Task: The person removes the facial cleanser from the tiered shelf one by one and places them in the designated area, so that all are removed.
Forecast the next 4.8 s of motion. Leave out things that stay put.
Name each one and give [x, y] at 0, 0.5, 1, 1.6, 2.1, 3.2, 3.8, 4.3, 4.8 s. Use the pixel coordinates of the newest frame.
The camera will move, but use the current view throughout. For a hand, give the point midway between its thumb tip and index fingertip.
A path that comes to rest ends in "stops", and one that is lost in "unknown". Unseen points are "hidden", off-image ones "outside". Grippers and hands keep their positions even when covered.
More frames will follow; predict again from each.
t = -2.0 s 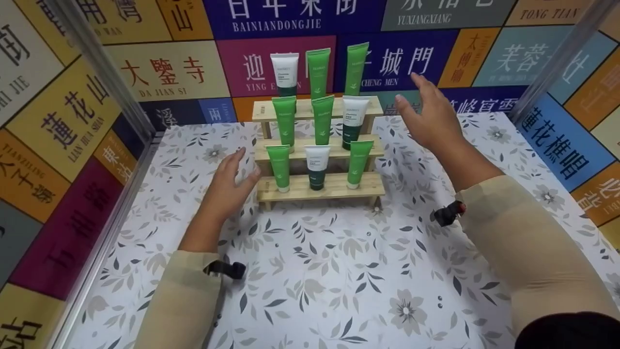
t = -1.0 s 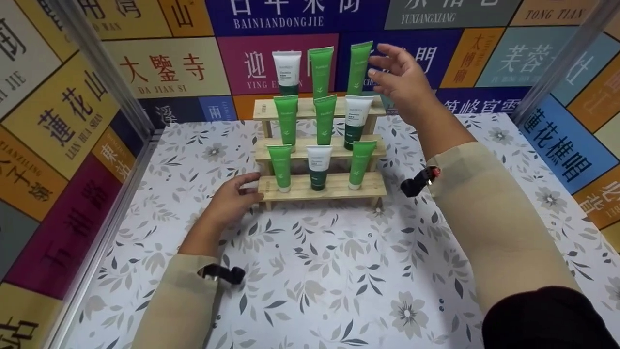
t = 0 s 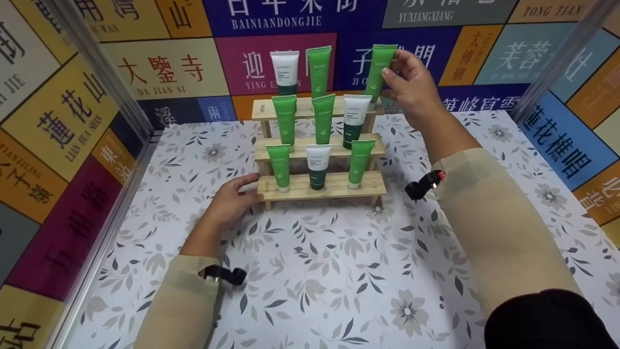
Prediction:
green cleanser tube with white cap: [379, 72] [410, 82] [414, 109] [408, 142] [399, 153] [392, 159] stops
right hand: [391, 59] [423, 66] [429, 92] [422, 126] [412, 137] [412, 142] [416, 128] [402, 114] [385, 82]

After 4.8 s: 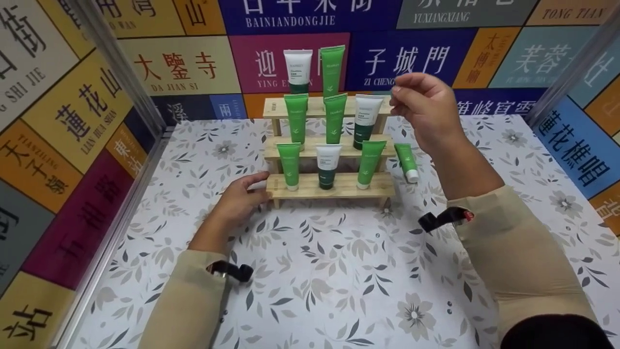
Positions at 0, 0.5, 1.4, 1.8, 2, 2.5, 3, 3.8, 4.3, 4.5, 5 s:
green cleanser tube with white cap: [331, 72] [331, 72] [332, 73] [330, 72] [335, 67] [377, 65] [402, 76] [435, 131] [433, 155] [431, 157] [429, 161]
right hand: [398, 83] [368, 55] [344, 50] [343, 55] [348, 49] [391, 47] [420, 57] [452, 108] [445, 131] [442, 134] [439, 137]

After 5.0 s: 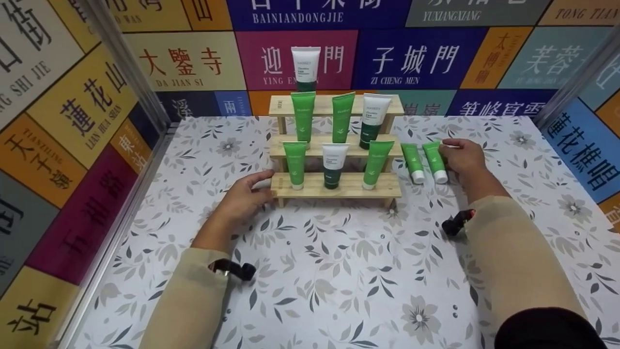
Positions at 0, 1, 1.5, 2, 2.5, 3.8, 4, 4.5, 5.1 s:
white and dark green cleanser tube: [306, 70] [306, 70] [306, 70] [306, 70] [306, 70] [306, 70] [306, 70] [307, 69] [364, 69]
right hand: [446, 138] [452, 132] [444, 121] [424, 117] [413, 96] [335, 40] [327, 42] [325, 52] [383, 40]

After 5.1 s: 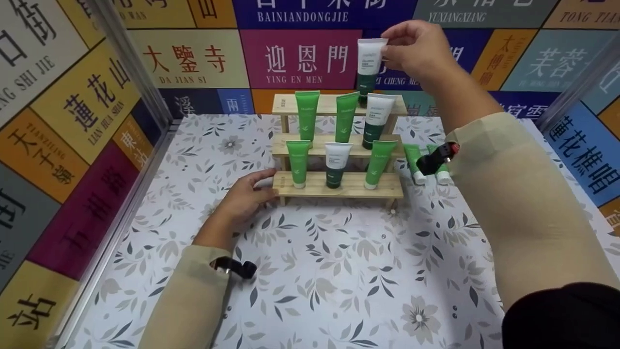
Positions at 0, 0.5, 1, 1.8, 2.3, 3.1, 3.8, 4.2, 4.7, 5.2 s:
white and dark green cleanser tube: [368, 69] [413, 73] [444, 100] [464, 153] [470, 159] [463, 161] [468, 163] stops
right hand: [388, 40] [437, 42] [468, 69] [482, 120] [486, 127] [477, 132] [485, 134] [479, 121] [456, 115] [432, 116]

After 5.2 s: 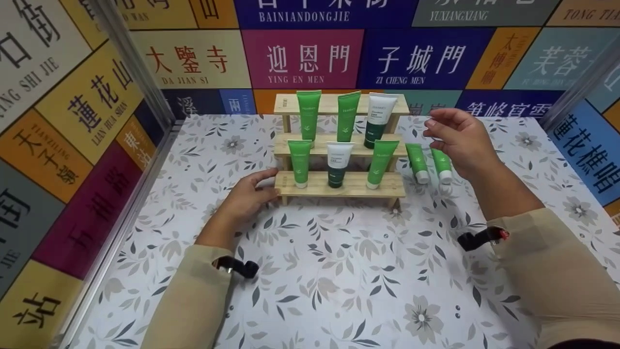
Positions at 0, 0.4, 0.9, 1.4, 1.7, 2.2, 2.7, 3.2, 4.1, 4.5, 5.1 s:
white and dark green cleanser tube: [378, 120] [378, 120] [378, 120] [378, 120] [378, 121] [395, 119] [427, 123] [460, 139] [509, 155] [510, 159] [504, 156]
right hand: [434, 115] [417, 113] [405, 108] [394, 105] [395, 106] [411, 104] [445, 104] [479, 120] [530, 132] [530, 137] [520, 136]

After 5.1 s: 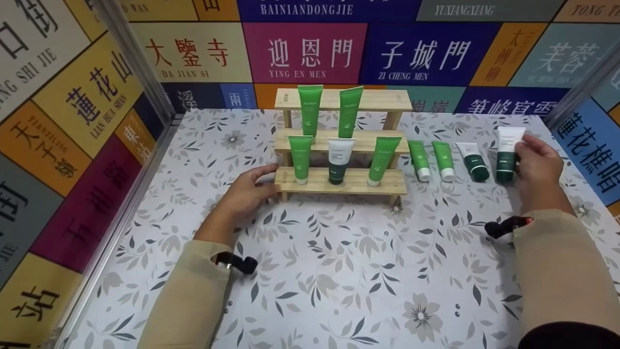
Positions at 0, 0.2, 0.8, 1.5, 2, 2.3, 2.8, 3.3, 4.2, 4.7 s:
right hand: [524, 134] [522, 134] [517, 141] [526, 139] [513, 120] [499, 110] [456, 112] [426, 105] [378, 88] [366, 92]

